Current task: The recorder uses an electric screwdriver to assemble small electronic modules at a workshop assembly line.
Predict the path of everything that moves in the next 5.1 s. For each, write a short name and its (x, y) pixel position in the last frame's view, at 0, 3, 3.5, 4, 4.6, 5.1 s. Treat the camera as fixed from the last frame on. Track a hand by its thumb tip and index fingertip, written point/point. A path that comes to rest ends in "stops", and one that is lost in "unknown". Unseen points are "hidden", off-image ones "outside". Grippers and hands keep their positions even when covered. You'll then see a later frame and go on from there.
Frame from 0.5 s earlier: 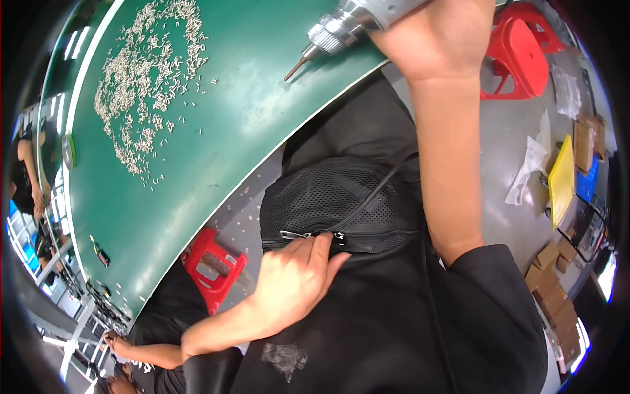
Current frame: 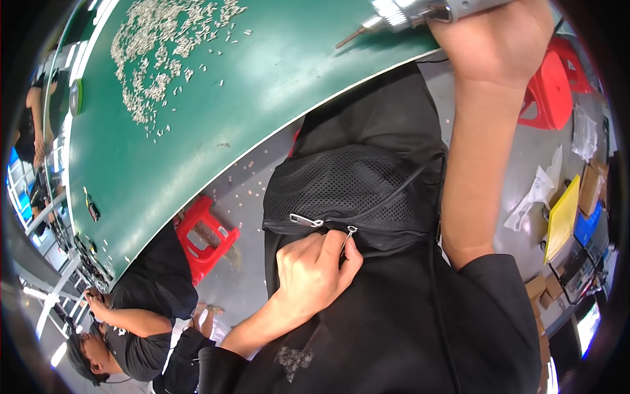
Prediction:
silver-grey electric screwdriver: (463, 6) hidden outside outside outside outside
left hand: (350, 239)/(341, 241) (333, 228)/(328, 226) (328, 241)/(302, 222) (324, 296)/(340, 274) (312, 266)/(325, 258) (316, 247)/(324, 239)

